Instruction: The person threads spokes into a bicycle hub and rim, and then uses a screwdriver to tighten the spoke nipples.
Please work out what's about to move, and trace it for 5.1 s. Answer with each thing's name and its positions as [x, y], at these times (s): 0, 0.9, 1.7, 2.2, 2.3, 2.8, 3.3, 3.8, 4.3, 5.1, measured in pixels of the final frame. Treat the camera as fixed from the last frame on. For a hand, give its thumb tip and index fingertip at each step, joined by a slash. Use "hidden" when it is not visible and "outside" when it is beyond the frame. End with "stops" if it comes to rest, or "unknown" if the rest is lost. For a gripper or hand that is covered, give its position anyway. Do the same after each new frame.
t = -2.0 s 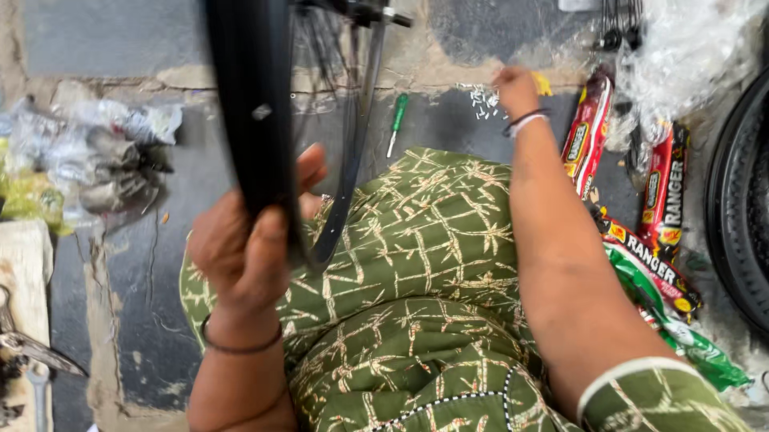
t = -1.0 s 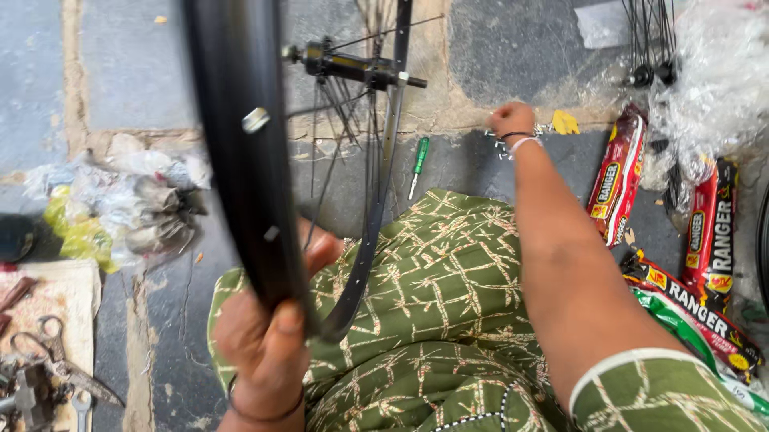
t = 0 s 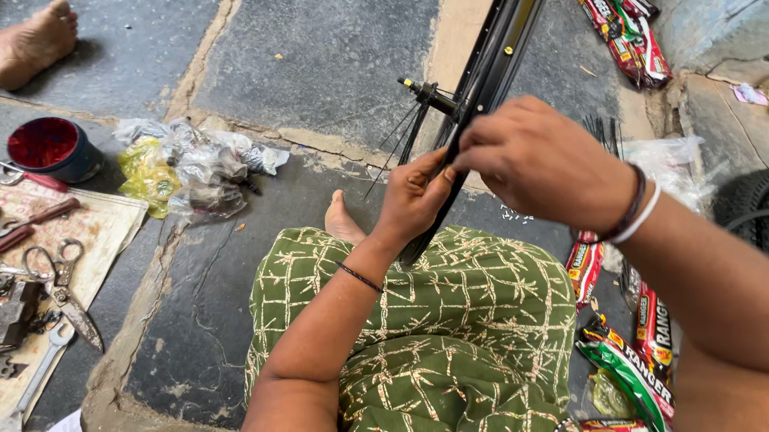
black bicycle wheel with hub and spokes: [476, 102] [470, 91] [470, 99] [503, 89] [501, 82] [488, 87] [480, 87] [487, 84] [486, 83] [492, 85]
left hand: [452, 170]/[458, 150] [450, 176]/[438, 179] [438, 172]/[428, 154] [439, 184]/[444, 170] [438, 185]/[441, 170] [438, 177]/[443, 164] [436, 177]/[437, 166] [440, 182]/[441, 169] [439, 180]/[446, 167] [441, 180]/[450, 168]
right hand: [482, 175]/[459, 166] [438, 170]/[440, 162] [509, 125]/[506, 120] [448, 172]/[440, 166] [446, 169]/[445, 164] [444, 172]/[437, 160] [439, 165]/[449, 161] [440, 169]/[447, 168] [438, 174]/[431, 162] [440, 169]/[443, 161]

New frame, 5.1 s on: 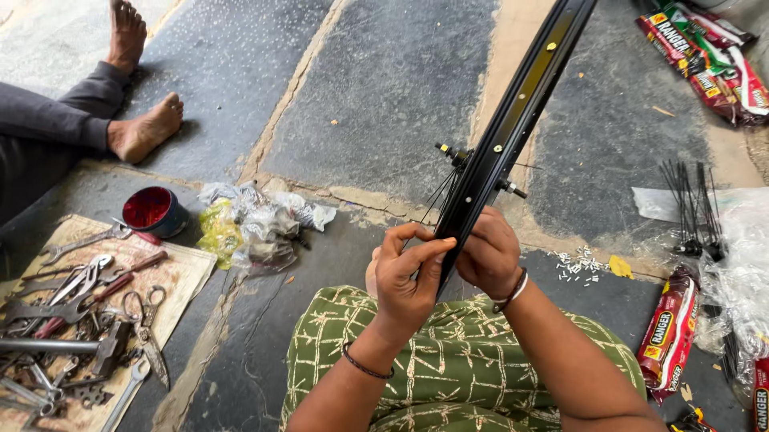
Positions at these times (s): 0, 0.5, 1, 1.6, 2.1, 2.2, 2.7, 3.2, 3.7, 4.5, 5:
black bicycle wheel with hub and spokes: [493, 156] [484, 167] [480, 160] [477, 170] [474, 176] [476, 177] [484, 177] [493, 175] [477, 178] [466, 176] [473, 176]
left hand: [442, 250]/[448, 240] [433, 245]/[437, 230] [426, 251]/[402, 223] [423, 292]/[374, 233] [424, 255]/[393, 213] [426, 244]/[393, 198] [405, 225]/[369, 183] [409, 224]/[419, 216] [420, 234]/[418, 222] [430, 230]/[427, 217] [420, 220]/[414, 209]
right hand: [447, 236]/[447, 230] [448, 241]/[447, 220] [439, 230]/[452, 232] [431, 225]/[438, 220] [446, 263]/[457, 236] [445, 264]/[452, 239] [437, 255]/[447, 229] [450, 259]/[441, 205] [401, 248]/[405, 236] [421, 228]/[428, 216] [393, 264]/[406, 255]

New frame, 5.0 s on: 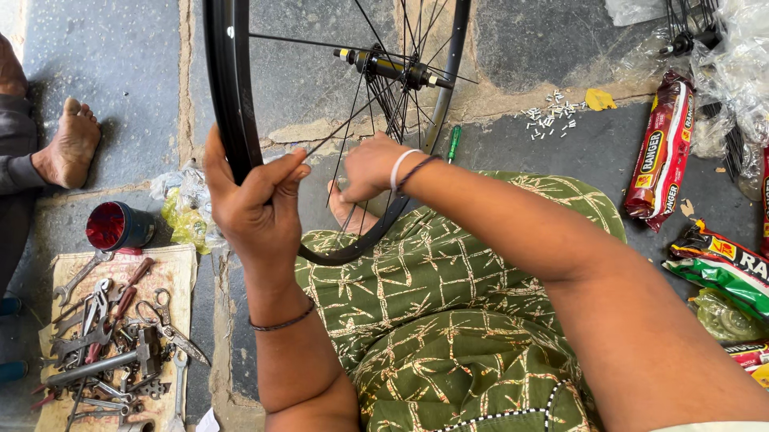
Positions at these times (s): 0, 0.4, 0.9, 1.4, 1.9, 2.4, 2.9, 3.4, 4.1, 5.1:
black bicycle wheel with hub and spokes: [382, 70] [384, 64] [366, 68] [350, 83] [325, 84] [323, 85] [324, 90] [325, 89] [360, 115] [359, 113]
left hand: [310, 160]/[296, 151] [309, 151]/[293, 142] [273, 156]/[249, 115] [271, 154]/[256, 123] [290, 169]/[283, 136] [295, 184]/[309, 157] [289, 187]/[306, 163] [302, 189]/[314, 162] [317, 192]/[327, 157] [324, 188]/[333, 159]
right hand: [350, 197]/[365, 181] [334, 156]/[343, 148] [354, 162]/[352, 149] [378, 167]/[385, 156] [362, 139]/[380, 140] [351, 138]/[370, 136] [348, 143]/[365, 143] [345, 149]/[353, 148] [367, 206]/[349, 206] [385, 193]/[364, 195]

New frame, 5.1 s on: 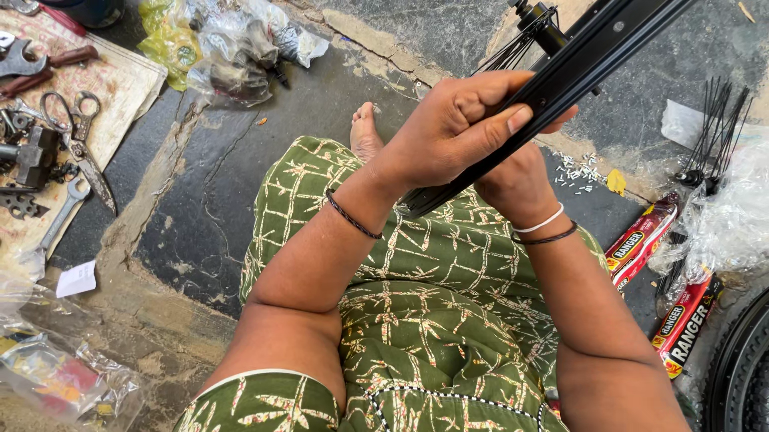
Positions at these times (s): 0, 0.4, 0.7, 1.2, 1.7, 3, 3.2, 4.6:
black bicycle wheel with hub and spokes: [571, 66] [570, 69] [575, 65] [586, 56] [532, 19] [577, 74] [582, 38] [595, 39]
left hand: [522, 116]/[550, 93] [522, 120]/[547, 91] [525, 120]/[547, 98] [509, 129]/[531, 106] [426, 155]/[422, 150] [519, 149]/[537, 123] [521, 128]/[543, 100] [519, 148]/[522, 119]
right hand: [476, 154]/[464, 144] [491, 157]/[473, 152] [491, 149]/[475, 146] [577, 139]/[582, 126] [560, 138]/[560, 139] [611, 182]/[614, 164] [586, 136]/[596, 93] [514, 146]/[518, 123]

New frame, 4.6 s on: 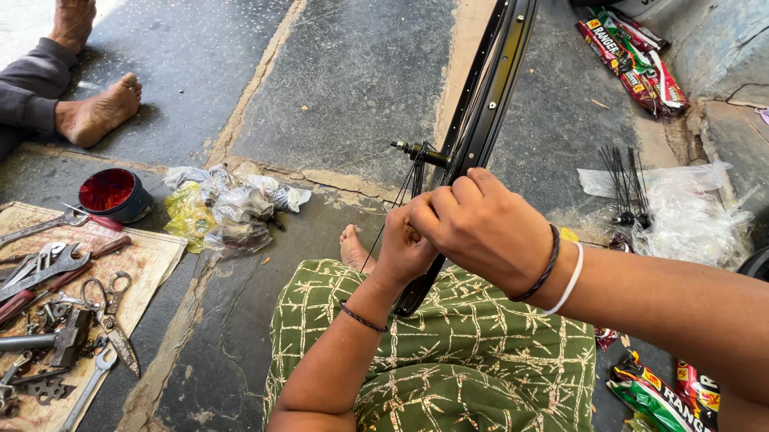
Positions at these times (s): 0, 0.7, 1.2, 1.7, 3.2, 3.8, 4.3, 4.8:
left hand: [451, 225]/[448, 205] [445, 218]/[449, 194] [443, 210]/[430, 190] [437, 203]/[441, 190] [433, 198]/[437, 184] stops
right hand: [438, 220]/[435, 205] [444, 222]/[441, 207] [441, 173]/[433, 144] [436, 149]/[447, 139] [434, 141]/[440, 138] [434, 141]/[439, 141] [434, 139]/[437, 140] [443, 141]/[441, 125]

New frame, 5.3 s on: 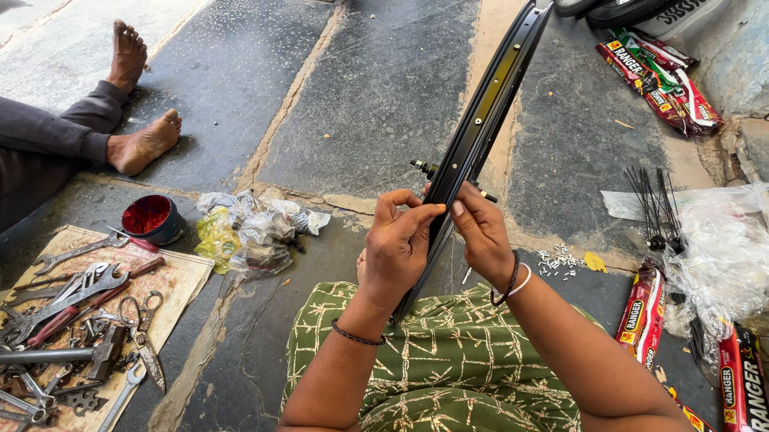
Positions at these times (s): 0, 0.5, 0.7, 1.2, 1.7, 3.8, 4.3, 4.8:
black bicycle wheel with hub and spokes: [464, 158] [477, 160] [479, 159] [463, 160] [459, 161] [452, 180] [453, 179] [439, 172]
left hand: [434, 216]/[440, 205] [437, 218]/[436, 205] [434, 222]/[441, 211] [436, 219]/[433, 203] [422, 224]/[434, 205] [390, 166]/[392, 158] [380, 221]/[395, 196] [406, 242]/[417, 227]
right hand: [454, 207]/[437, 198] [446, 213]/[446, 207] [444, 218]/[440, 208] [438, 213]/[443, 210] [438, 221]/[431, 211] unknown

